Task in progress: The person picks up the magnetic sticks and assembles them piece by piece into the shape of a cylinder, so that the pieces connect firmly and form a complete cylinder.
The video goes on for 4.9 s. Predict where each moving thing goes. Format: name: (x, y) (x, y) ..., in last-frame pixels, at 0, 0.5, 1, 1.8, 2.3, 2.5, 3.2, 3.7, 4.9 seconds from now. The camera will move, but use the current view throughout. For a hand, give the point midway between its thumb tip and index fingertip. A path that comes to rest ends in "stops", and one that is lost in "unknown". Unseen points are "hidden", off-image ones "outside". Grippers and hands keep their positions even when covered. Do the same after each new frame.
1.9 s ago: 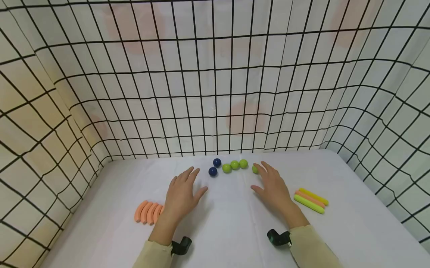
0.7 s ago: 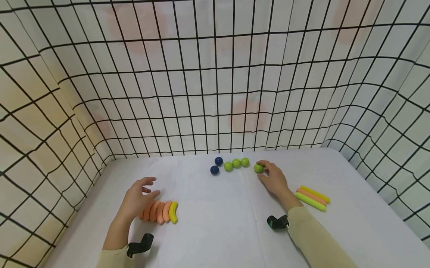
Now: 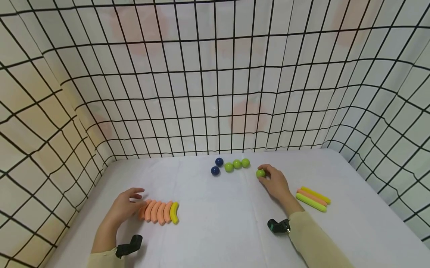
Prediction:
green magnetic ball: (261, 173) (261, 175) (261, 175) (260, 176) (254, 179) (253, 179) (250, 182) (247, 182) (236, 190)
pink curved magnetic stick: (143, 210) (143, 209) (143, 208) (144, 200) (156, 188) (165, 186) (199, 187) (208, 185) (221, 194)
left hand: (150, 196) (150, 201) (150, 204) (151, 194) (164, 185) (174, 183) (208, 183) (214, 183) (228, 191)
right hand: (262, 173) (262, 174) (262, 174) (261, 175) (256, 177) (255, 178) (251, 181) (249, 181) (237, 188)

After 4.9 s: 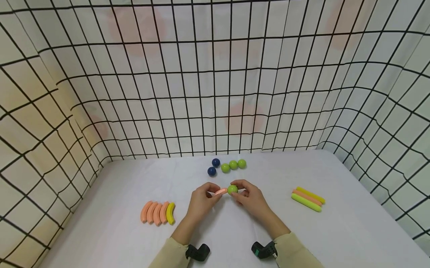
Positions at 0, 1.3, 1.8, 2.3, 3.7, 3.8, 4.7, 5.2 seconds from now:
green magnetic ball: (232, 190) (228, 192) (219, 185) (216, 183) (220, 190) (221, 190) (229, 196) (230, 196)
pink curved magnetic stick: (218, 194) (221, 208) (221, 202) (222, 199) (234, 189) (235, 189) (241, 192) (243, 192)
right hand: (234, 188) (231, 189) (231, 196) (229, 202) (241, 181) (240, 182) (245, 182) (246, 182)

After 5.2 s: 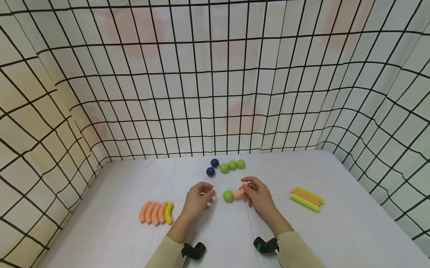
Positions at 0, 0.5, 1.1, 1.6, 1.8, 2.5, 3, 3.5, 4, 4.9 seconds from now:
pink curved magnetic stick: (143, 211) (143, 211) (143, 211) (143, 211) (143, 211) (142, 211) (142, 210) (139, 201) (144, 193) (163, 189)
left hand: (218, 188) (211, 186) (174, 185) (157, 193) (152, 196) (149, 204) (150, 202) (146, 194) (147, 185) (165, 180)

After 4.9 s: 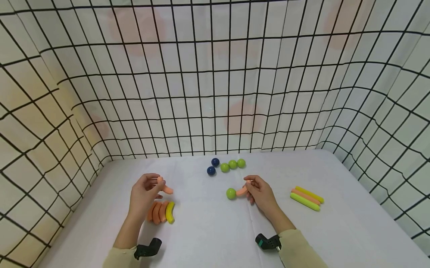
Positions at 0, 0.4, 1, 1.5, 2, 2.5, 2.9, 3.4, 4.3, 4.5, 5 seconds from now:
green magnetic ball: (231, 194) (231, 194) (231, 194) (230, 195) (230, 197) (229, 197) (230, 198) (234, 198) (240, 200) stops
pink curved magnetic stick: (165, 188) (178, 186) (198, 186) (209, 190) (214, 193) (215, 194) (216, 196) (220, 197) (227, 205) (228, 205) (231, 207)
left hand: (166, 179) (181, 178) (199, 177) (210, 181) (215, 184) (215, 185) (216, 186) (218, 189) (227, 199) (227, 200) (230, 204)

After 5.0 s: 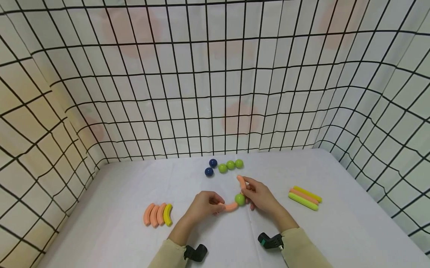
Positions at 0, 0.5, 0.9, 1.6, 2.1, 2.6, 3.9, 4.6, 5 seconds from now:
pink curved magnetic stick: (243, 184) (240, 183) (238, 183) (233, 184) stops
pink curved magnetic stick: (229, 208) (233, 209) (235, 209) (235, 210) (236, 211) (237, 211) (239, 212) stops
dark blue magnetic ball: (209, 172) (209, 172) (209, 172) (209, 172) (209, 172) (209, 172) (214, 183) (216, 186) (218, 187)
left hand: (228, 205) (231, 209) (233, 211) (228, 197) (217, 179) (215, 171) (219, 181) (221, 185) (222, 186)
right hand: (244, 183) (240, 184) (239, 187) (238, 189) (238, 192) (240, 192) (239, 186) stops

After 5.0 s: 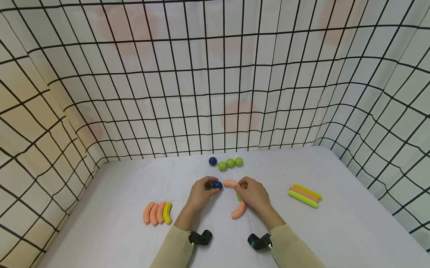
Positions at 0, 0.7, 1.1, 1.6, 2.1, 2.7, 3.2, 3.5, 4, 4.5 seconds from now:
left hand: (222, 184) (221, 184) (221, 183) (221, 183) (220, 181) (217, 170) (218, 162) (218, 161) (217, 163) (214, 166)

